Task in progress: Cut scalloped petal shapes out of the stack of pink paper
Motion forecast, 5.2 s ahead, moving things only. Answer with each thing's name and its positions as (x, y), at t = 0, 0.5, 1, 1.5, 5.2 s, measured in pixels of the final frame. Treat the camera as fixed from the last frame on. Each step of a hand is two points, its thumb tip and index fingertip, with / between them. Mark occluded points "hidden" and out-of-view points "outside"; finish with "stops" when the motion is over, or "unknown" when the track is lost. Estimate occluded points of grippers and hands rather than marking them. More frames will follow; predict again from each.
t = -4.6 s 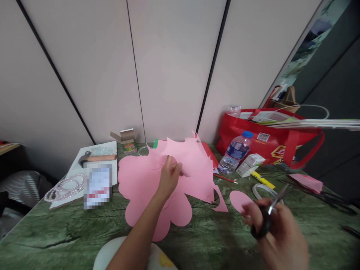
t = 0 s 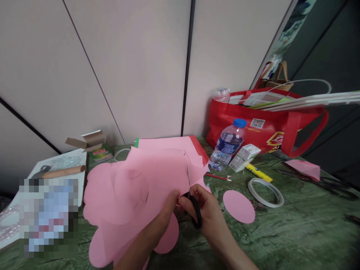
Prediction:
left hand: (175, 189)/(179, 202) (177, 190)/(181, 213) (176, 191)/(179, 205) (175, 194)/(174, 192) (173, 198)/(168, 199)
right hand: (176, 201)/(192, 203) (179, 196)/(184, 182) (179, 197)/(183, 195) (182, 198)/(183, 187) (182, 201)/(181, 195)

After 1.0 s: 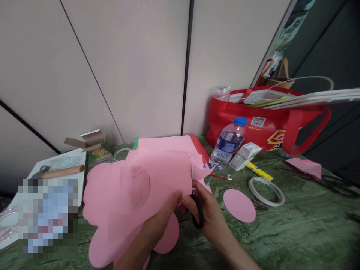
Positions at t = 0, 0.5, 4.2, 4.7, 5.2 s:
left hand: (176, 191)/(179, 205) (175, 193)/(173, 192) (173, 198)/(168, 198) (172, 198)/(165, 202) (171, 198)/(165, 200)
right hand: (179, 197)/(183, 195) (182, 198)/(183, 187) (181, 201)/(181, 195) (181, 202)/(182, 196) (179, 201)/(184, 200)

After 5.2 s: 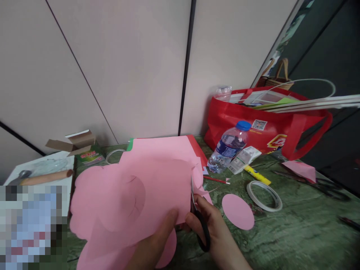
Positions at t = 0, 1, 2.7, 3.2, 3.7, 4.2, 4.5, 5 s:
partly cut pink paper sheet: (154, 202) hidden (153, 198) (153, 196) (152, 193) (152, 192) stops
right hand: (180, 219)/(185, 215) (180, 224)/(183, 214) (182, 218)/(187, 217) (182, 216)/(184, 217) (180, 215)/(183, 217) stops

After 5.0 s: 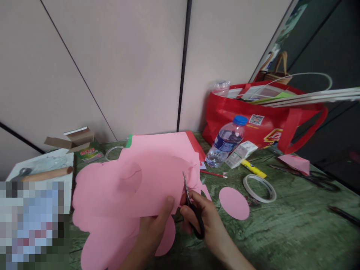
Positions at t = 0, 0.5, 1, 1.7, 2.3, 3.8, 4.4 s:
partly cut pink paper sheet: (150, 184) (149, 185) (154, 185) (154, 185) (154, 185) (156, 181) (156, 180)
left hand: (170, 196)/(167, 193) (170, 196)/(169, 219) (174, 200)/(171, 221) (176, 201)/(172, 224) (175, 200)/(171, 225) (170, 198)/(169, 219) (170, 197)/(167, 217)

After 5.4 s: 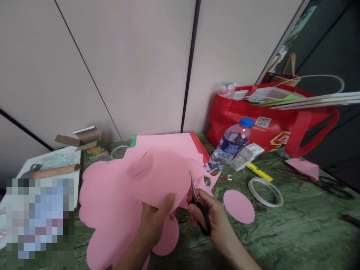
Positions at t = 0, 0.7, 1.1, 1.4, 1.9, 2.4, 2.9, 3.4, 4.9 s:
black-handled scissors: (196, 202) (191, 204) (189, 214) (192, 211) (194, 210) stops
partly cut pink paper sheet: (161, 178) (159, 179) (153, 186) (158, 185) stops
left hand: (174, 194)/(170, 212) (177, 197)/(178, 214) (176, 198)/(179, 210) (178, 199)/(179, 212) (177, 198)/(174, 206) (178, 197)/(176, 199) (177, 197)/(174, 199) (177, 198)/(175, 197) (176, 198)/(173, 218)
right hand: (184, 205)/(189, 206) (179, 207)/(185, 212) (177, 218)/(183, 218) (178, 219)/(185, 212) (179, 224)/(185, 212) (180, 227)/(185, 212) (179, 225)/(187, 213) (178, 223)/(187, 214) (178, 218)/(184, 212)

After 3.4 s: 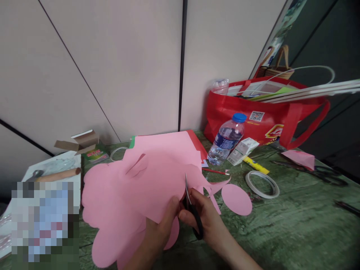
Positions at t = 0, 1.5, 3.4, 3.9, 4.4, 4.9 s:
left hand: (174, 195)/(173, 194) (173, 195)/(172, 214) (170, 192)/(170, 206) (171, 193)/(173, 210) (171, 194)/(170, 201) (171, 194)/(171, 206)
right hand: (174, 218)/(184, 209) (174, 213)/(181, 208) (173, 222)/(176, 213) (174, 222)/(178, 212) stops

